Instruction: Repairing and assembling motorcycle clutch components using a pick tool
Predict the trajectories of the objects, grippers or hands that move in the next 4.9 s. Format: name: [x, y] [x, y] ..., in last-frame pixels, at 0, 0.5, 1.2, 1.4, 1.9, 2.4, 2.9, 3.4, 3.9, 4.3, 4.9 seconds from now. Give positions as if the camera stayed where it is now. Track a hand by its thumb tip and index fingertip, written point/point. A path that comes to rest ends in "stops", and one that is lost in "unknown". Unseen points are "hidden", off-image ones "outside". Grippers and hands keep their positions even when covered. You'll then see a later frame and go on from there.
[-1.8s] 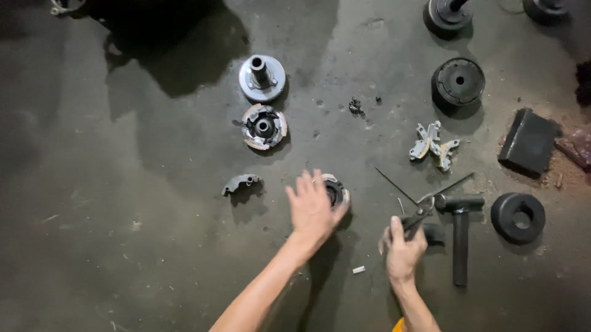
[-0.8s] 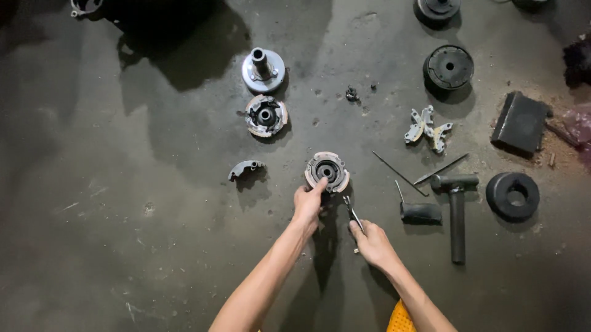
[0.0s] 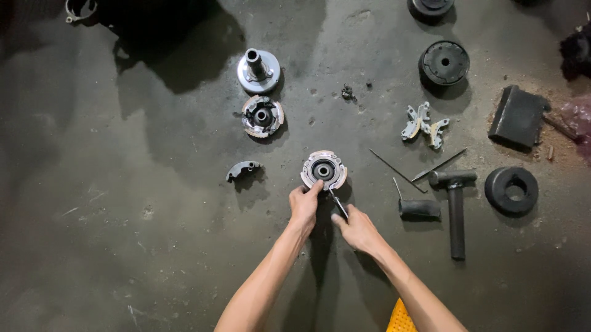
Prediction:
metal pliers: [340, 207] [344, 208] [341, 207] [342, 207] [341, 205] [350, 218] [359, 207] [354, 200] stops
left hand: [325, 181]/[320, 192] [284, 177]/[282, 174] [326, 181]/[323, 180] [329, 184]/[325, 182] [324, 198]/[327, 185] [323, 196]/[325, 183] [323, 197]/[330, 194] stops
right hand: [334, 216]/[343, 216] [344, 215]/[344, 220] [342, 215]/[342, 219] [342, 214]/[342, 220] [341, 213]/[341, 220] [346, 217]/[352, 222] [353, 197]/[361, 206] [345, 200]/[355, 205] [352, 196]/[360, 201] stops

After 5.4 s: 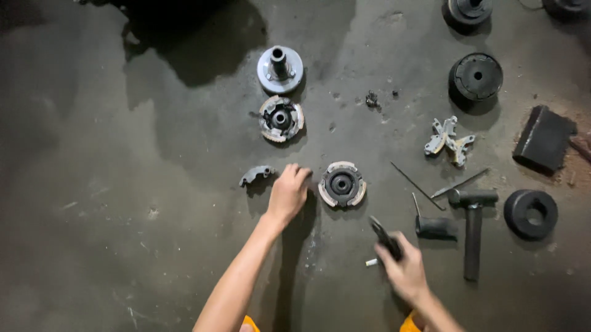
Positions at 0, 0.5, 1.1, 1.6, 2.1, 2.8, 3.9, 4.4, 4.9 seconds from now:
metal pliers: [387, 240] [351, 245] [334, 200] [331, 196] [365, 221] [366, 228] [363, 214] stops
left hand: [304, 183]/[309, 172] [314, 151]/[319, 143] [326, 185]/[325, 182] [321, 187]/[321, 185] [298, 176]/[298, 171] [337, 206]/[340, 163] [301, 183]/[299, 171] [340, 185]/[340, 184] [348, 191]/[346, 189]
right hand: [378, 251]/[379, 246] [347, 252]/[344, 259] [332, 202]/[337, 225] [332, 199]/[336, 220] [367, 224]/[367, 237] [365, 236]/[365, 243] [362, 224]/[361, 226] stops

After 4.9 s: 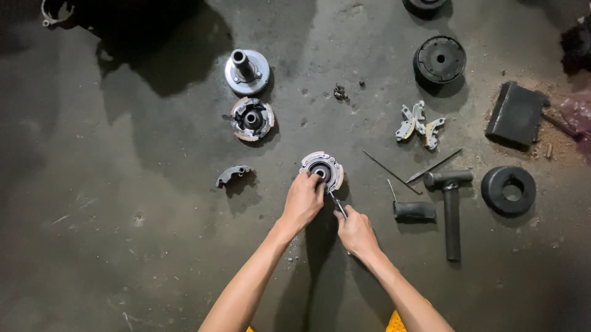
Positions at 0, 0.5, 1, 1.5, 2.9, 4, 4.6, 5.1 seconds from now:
metal pliers: [340, 207] [340, 205] [353, 210] [348, 199] [345, 193] [357, 197] [349, 194] [342, 190]
left hand: [324, 186]/[322, 184] [323, 190]/[323, 185] [318, 193]/[324, 188] [318, 195]/[324, 192] [317, 195]/[323, 191] [313, 198]/[321, 192] stops
right hand: [339, 214]/[342, 220] [342, 211]/[347, 217] [353, 203]/[361, 206] [340, 198]/[351, 205] [343, 190]/[355, 201] [357, 204]/[367, 211] [340, 192]/[358, 194] [339, 191]/[354, 193]

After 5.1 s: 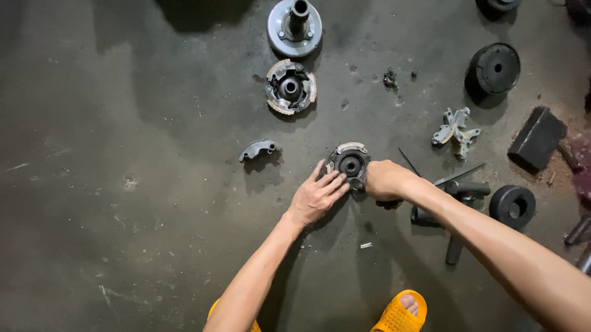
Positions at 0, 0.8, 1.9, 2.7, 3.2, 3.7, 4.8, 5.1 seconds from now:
silver three-shoe clutch assembly: [351, 165] [354, 165] [341, 154] [331, 150] [329, 155] [332, 174] [378, 162] [390, 159]
metal pliers: [368, 188] [384, 192] [374, 178] [362, 166] [367, 196] [358, 192] [362, 171] [362, 171]
left hand: [341, 190]/[347, 185] [334, 186]/[339, 175] [338, 185]/[329, 133] [329, 179]/[323, 132] [331, 178]/[319, 143] [338, 199]/[330, 154] [315, 133]/[325, 106] [318, 122]/[328, 89]
right hand: [366, 189]/[378, 193] [387, 203]/[391, 209] [379, 182]/[374, 184] [369, 178]/[368, 185] [366, 210]/[373, 197] [353, 208]/[352, 203] unknown

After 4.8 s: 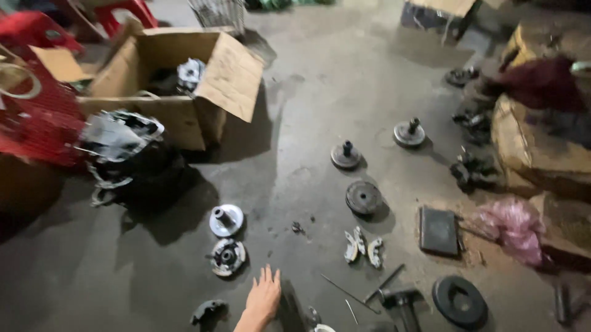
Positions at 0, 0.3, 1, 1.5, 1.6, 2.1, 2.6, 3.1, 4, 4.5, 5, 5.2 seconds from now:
silver three-shoe clutch assembly: [324, 302] [334, 295] [317, 165] stops
metal pliers: [314, 316] [314, 316] [314, 316] [314, 316] [314, 316] [314, 316] [314, 316] [314, 316] [314, 316] [315, 312] [329, 305] [326, 306]
dark steel clutch drum with shaft: [346, 156] [346, 156] [346, 156] [346, 150] [342, 146] [325, 156] stops
black worn clutch assembly: [364, 197] [364, 197] [364, 197] [364, 197] [364, 197] [364, 197] [363, 195] [362, 189] [281, 298] [286, 291] [218, 246] [236, 256]
left hand: [274, 294]/[276, 270] [278, 284]/[278, 257] [285, 278]/[282, 260] [287, 278]/[285, 258] [287, 277]/[285, 257] [284, 271]/[284, 248] [286, 274]/[284, 250] [288, 274]/[284, 249] [245, 280]/[242, 267] [283, 311]/[290, 276] [231, 260]/[212, 235] [248, 276]/[236, 242]

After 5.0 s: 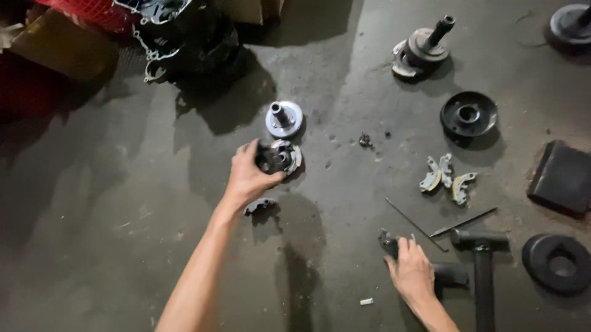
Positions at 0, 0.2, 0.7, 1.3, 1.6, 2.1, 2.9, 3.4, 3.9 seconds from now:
black worn clutch assembly: [270, 160] [289, 174] [326, 218] [337, 215] [341, 217] [352, 220] [360, 225] [360, 223] [356, 223]
pick tool with thick black handle: [448, 275] [448, 275] [425, 265] [439, 268] [399, 247] [394, 231] [414, 213] [405, 217] [423, 215]
left hand: [283, 177]/[262, 142] [301, 197]/[290, 156] [325, 211]/[320, 176] [319, 234]/[337, 196] [347, 239]/[332, 198] [356, 244]/[342, 206] [362, 212]/[356, 205] [362, 213]/[358, 208] [358, 211]/[353, 202]
right hand: [391, 259]/[401, 244] [390, 263]/[396, 247] [415, 268]/[424, 253] [426, 276]/[426, 257] [379, 238]/[375, 223] [371, 223]/[368, 212] [391, 218]/[380, 215] [381, 214]/[376, 211] [398, 220]/[406, 220]

